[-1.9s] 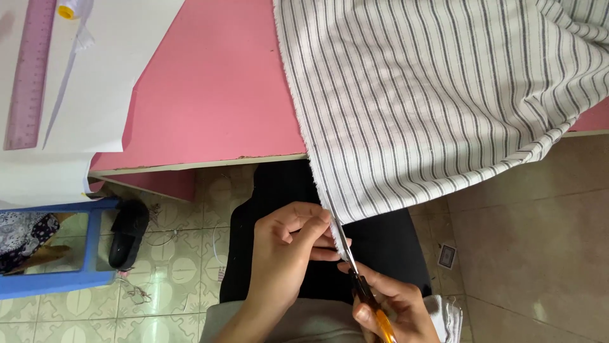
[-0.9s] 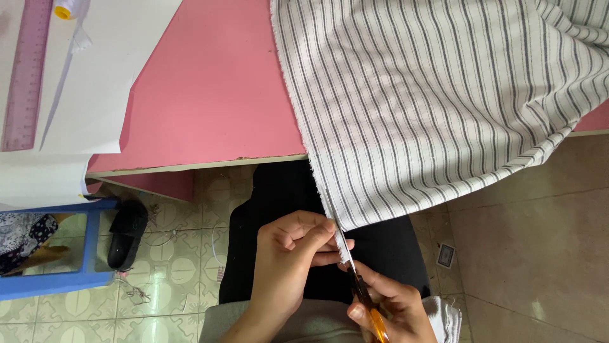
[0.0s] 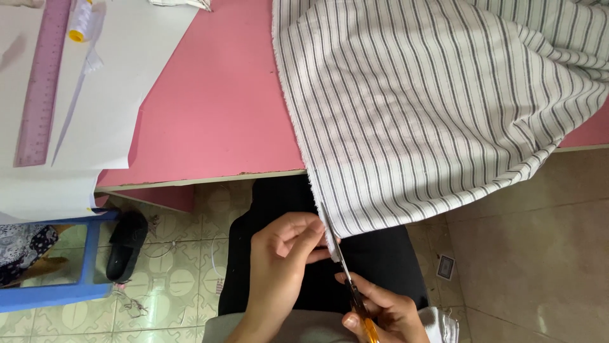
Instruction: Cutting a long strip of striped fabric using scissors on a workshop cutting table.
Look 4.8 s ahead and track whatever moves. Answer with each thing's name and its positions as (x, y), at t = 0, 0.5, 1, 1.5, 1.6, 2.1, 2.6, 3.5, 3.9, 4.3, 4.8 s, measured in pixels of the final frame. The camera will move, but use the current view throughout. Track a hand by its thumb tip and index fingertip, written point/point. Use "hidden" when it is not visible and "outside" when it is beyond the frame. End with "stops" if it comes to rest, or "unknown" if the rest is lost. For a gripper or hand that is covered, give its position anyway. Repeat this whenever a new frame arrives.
orange-handled scissors: (352, 286) (350, 277) (348, 278) (351, 278) (350, 277) (349, 277) (349, 279) (353, 279) (346, 269) stops
right hand: (343, 319)/(340, 274) (347, 311)/(334, 266) (342, 312)/(338, 264) (345, 311)/(338, 265) (343, 312)/(338, 265) (344, 311)/(339, 265) (342, 312)/(339, 266) (351, 310)/(336, 266) (343, 300)/(331, 256) (340, 299)/(332, 252) (340, 300)/(335, 251)

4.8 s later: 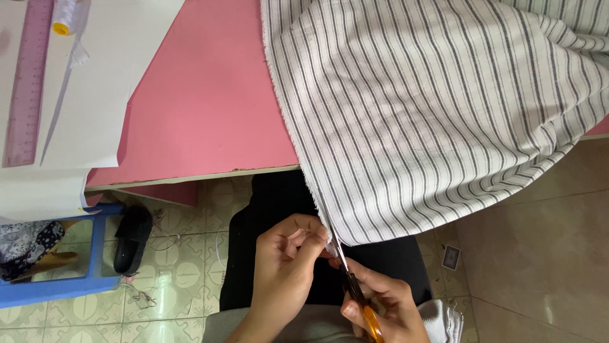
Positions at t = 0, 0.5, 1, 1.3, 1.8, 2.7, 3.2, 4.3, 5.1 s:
white striped fabric: (423, 112) (424, 110) (422, 112) (422, 112) (421, 110) (417, 109) (410, 104) (426, 116) (420, 128)
left hand: (326, 231)/(326, 240) (326, 231)/(325, 239) (325, 230)/(328, 238) (325, 229)/(328, 237) (324, 231)/(329, 237) (322, 227)/(326, 233) (321, 212)/(322, 211) (327, 231)/(330, 241) (326, 233)/(331, 239)
right hand: (342, 309)/(337, 256) (343, 309)/(336, 258) (341, 308)/(334, 256) (342, 307)/(335, 257) (341, 308)/(336, 258) (339, 308)/(335, 261) (338, 304)/(335, 260) (340, 290)/(327, 236) (340, 291)/(327, 237)

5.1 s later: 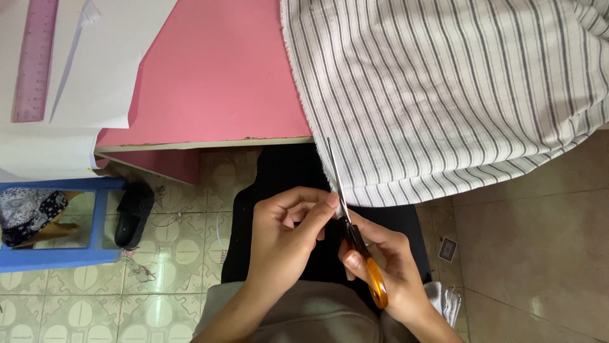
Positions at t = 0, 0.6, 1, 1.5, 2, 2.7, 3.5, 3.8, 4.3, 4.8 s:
white striped fabric: (438, 95) (433, 101) (435, 99) (436, 98) (445, 98) (443, 88) (445, 80) (443, 80) (445, 80) (448, 77)
left hand: (335, 199)/(338, 207) (335, 199)/(336, 207) (334, 199)/(336, 207) (335, 200)/(336, 208) (336, 202)/(337, 210) (335, 201)/(337, 209) (336, 200)/(340, 208) (335, 201)/(337, 211) (335, 201)/(339, 209) (324, 165)/(324, 170)
right hand: (346, 256)/(334, 206) (344, 256)/(334, 206) (343, 257)/(334, 209) (343, 257)/(334, 211) (341, 260)/(334, 213) (340, 261)/(332, 214) (340, 261)/(332, 215) (340, 262)/(332, 217) (339, 260)/(334, 214) (341, 269)/(335, 230)

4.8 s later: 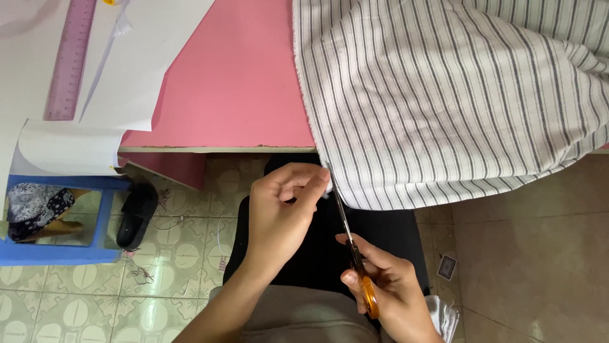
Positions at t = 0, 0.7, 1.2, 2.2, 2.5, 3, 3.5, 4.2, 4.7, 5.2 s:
white striped fabric: (445, 101) (443, 106) (442, 107) (436, 113) (437, 113) (436, 113) (437, 112) (438, 111) (436, 107) (438, 104)
left hand: (330, 174)/(330, 179) (336, 198)/(337, 205) (338, 202)/(337, 213) (334, 201)/(334, 212) (334, 200)/(334, 214) (332, 201)/(332, 212) (331, 202)/(334, 210) (332, 201)/(332, 212) (328, 202)/(331, 212) (319, 183)/(322, 194)

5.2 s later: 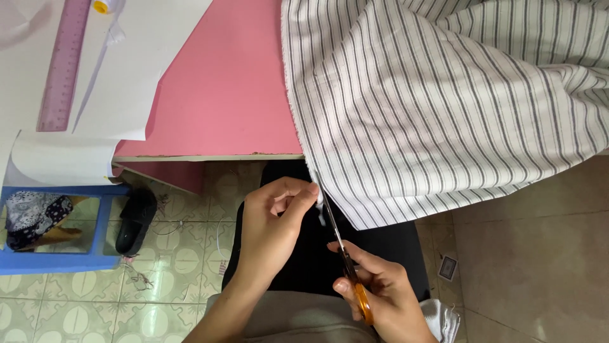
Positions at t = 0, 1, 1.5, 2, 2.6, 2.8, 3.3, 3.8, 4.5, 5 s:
white striped fabric: (436, 107) (431, 116) (429, 117) (429, 116) (431, 116) (430, 115) (431, 116) (432, 112) stops
left hand: (316, 188)/(320, 199) (325, 212)/(328, 216) (325, 212)/(328, 219) (326, 213)/(327, 219) (326, 211)/(327, 220) (326, 212)/(327, 220) (322, 213)/(325, 221) (322, 213)/(323, 223) (310, 189)/(312, 193) (313, 188)/(312, 198)

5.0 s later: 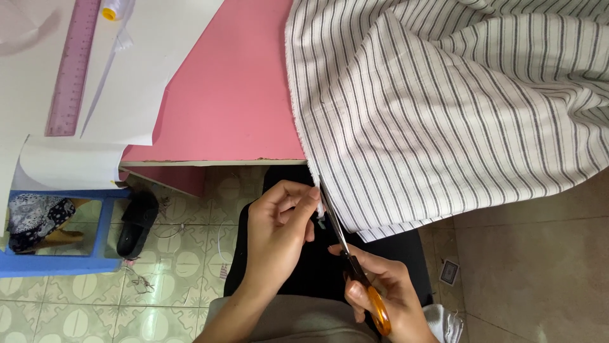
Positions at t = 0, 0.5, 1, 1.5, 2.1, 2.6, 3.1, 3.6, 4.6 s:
orange-handled scissors: (350, 259) (348, 245) (347, 242) stops
left hand: (317, 191)/(317, 202) (329, 210)/(329, 216) stops
right hand: (347, 284)/(331, 249) (343, 272)/(331, 236) (340, 269)/(333, 230) (342, 270)/(334, 230) (340, 269)/(333, 230) (339, 270)/(333, 227) (339, 269)/(333, 228) (336, 270)/(331, 233) (335, 271)/(330, 234)

